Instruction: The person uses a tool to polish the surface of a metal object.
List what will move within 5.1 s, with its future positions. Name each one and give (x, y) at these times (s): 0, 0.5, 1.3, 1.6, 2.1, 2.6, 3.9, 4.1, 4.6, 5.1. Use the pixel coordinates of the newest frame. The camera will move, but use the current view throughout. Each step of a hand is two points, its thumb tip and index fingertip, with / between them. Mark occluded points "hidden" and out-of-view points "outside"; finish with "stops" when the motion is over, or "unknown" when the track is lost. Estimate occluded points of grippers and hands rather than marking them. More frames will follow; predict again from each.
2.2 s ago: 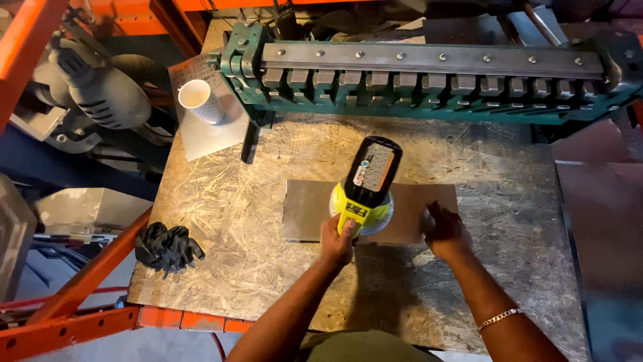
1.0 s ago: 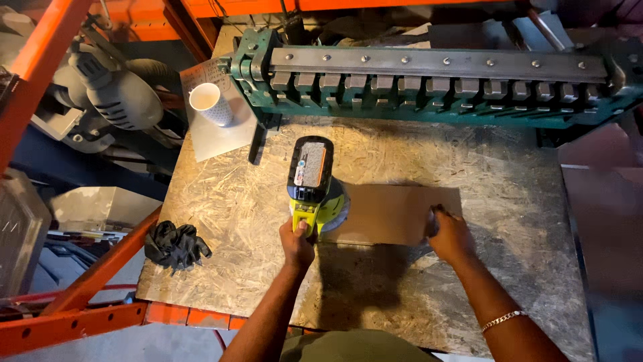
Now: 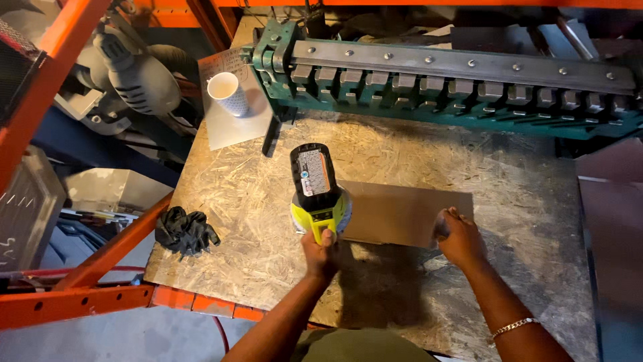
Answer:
yellow-green cordless polisher with black battery: (318, 196) (326, 186) (351, 189) (359, 208) (332, 191) (368, 186) (328, 194) (326, 187) (326, 195) (387, 190)
left hand: (329, 229)/(333, 237) (335, 218)/(337, 227) (354, 220)/(356, 229) (349, 248)/(350, 249) (324, 221)/(329, 233) (372, 218)/(372, 227) (322, 225)/(326, 238) (317, 218)/(323, 227) (325, 223)/(328, 236) (385, 221)/(383, 235)

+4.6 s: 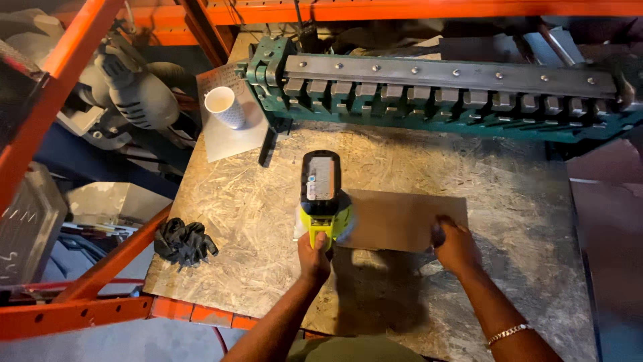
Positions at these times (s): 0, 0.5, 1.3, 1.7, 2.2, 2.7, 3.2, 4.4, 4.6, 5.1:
yellow-green cordless polisher with black battery: (323, 202) (381, 196) (312, 189) (328, 191) (371, 194) (419, 205) (436, 204) (420, 198) (422, 201) (436, 215)
left hand: (321, 230)/(325, 242) (380, 226)/(378, 240) (309, 215)/(318, 229) (328, 220)/(333, 230) (370, 226)/(369, 236) (382, 220)/(384, 223) (335, 236)/(324, 201) stops
right hand: (436, 242)/(437, 221) (434, 241)/(441, 215) (438, 241)/(439, 220) (438, 239)/(440, 225) (446, 240)/(442, 220) (445, 232)/(444, 235) (453, 225)/(453, 235) (427, 217)/(424, 225) (433, 223)/(432, 229) (455, 243)/(449, 253)

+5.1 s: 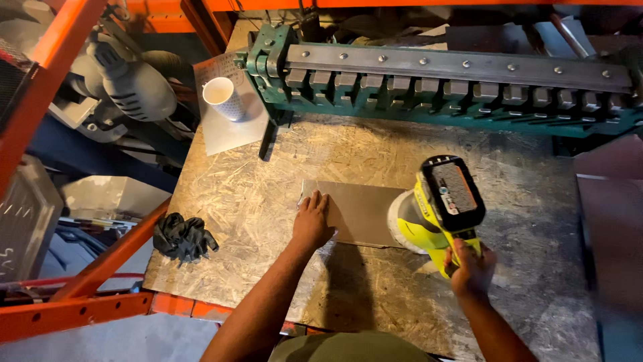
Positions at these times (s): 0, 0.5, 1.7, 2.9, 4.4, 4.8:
yellow-green cordless polisher with black battery: (439, 212) (461, 206) (386, 194) (368, 195) (316, 199) (314, 204)
left hand: (337, 231)/(326, 194) (335, 231)/(326, 196) (336, 233)/(327, 197) (360, 223)/(358, 230) (303, 230)/(313, 234) (301, 237)/(311, 240)
right hand: (458, 241)/(452, 250) (469, 227)/(465, 238) (399, 212)/(389, 232) (430, 247)/(440, 220) stops

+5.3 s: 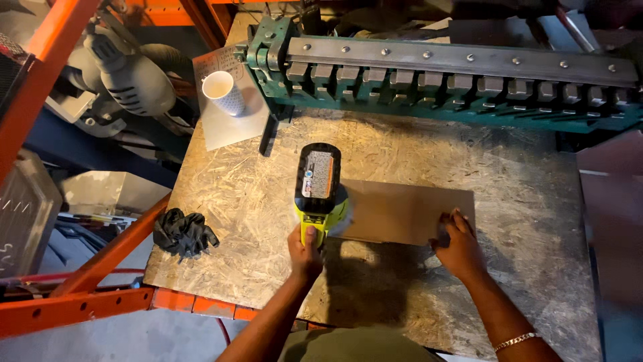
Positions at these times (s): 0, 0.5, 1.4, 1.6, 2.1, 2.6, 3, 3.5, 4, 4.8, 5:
yellow-green cordless polisher with black battery: (320, 196) (335, 183) (331, 166) (329, 167) (322, 203) (354, 184) (350, 202) (356, 201) (366, 172) (382, 186) (376, 181)
left hand: (310, 225)/(319, 238) (320, 209)/(327, 221) (324, 188)/(331, 201) (321, 191)/(329, 202) (312, 234)/(320, 247) (343, 211)/(348, 224) (336, 234)/(341, 246) (351, 235)/(355, 245) (366, 196)/(367, 208) (378, 215)/(380, 225) (365, 205)/(372, 216)

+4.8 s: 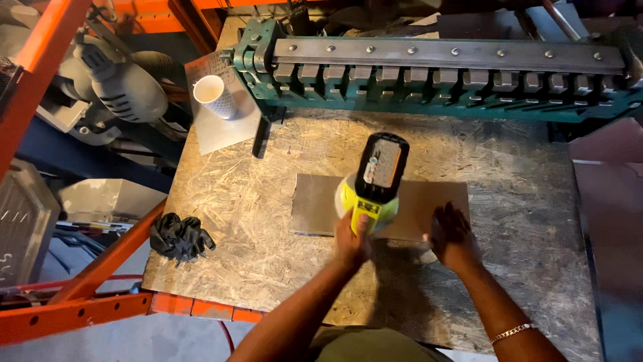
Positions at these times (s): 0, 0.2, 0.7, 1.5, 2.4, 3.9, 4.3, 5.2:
yellow-green cordless polisher with black battery: (374, 185) (367, 180) (368, 192) (368, 196) (387, 184) (437, 190) (466, 191) (401, 194)
left hand: (370, 214)/(373, 223) (357, 204)/(365, 215) (312, 215)/(311, 186) (313, 222)/(312, 203) stops
right hand: (427, 237)/(437, 213) (429, 237)/(437, 212) (367, 224)/(366, 229) (367, 224)/(380, 232) (392, 210)/(403, 212) (439, 219)/(453, 224) (466, 215)/(472, 224) (397, 227)/(413, 233)

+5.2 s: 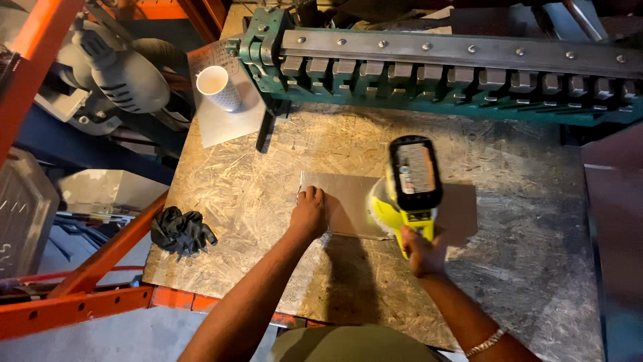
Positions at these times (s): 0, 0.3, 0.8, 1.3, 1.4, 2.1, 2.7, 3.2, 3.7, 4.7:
yellow-green cordless polisher with black battery: (408, 193) (391, 182) (392, 195) (389, 193) (388, 189) (477, 197) (399, 193) (401, 193) (470, 198) (403, 188)
right hand: (403, 227)/(419, 233) (395, 205)/(392, 218) (402, 229)/(394, 223) (408, 218)/(407, 220) (404, 214)/(403, 218) (491, 221)/(485, 231) (418, 215)/(418, 220) (421, 221)/(427, 223) (488, 224)/(490, 232) (415, 216)/(417, 223)

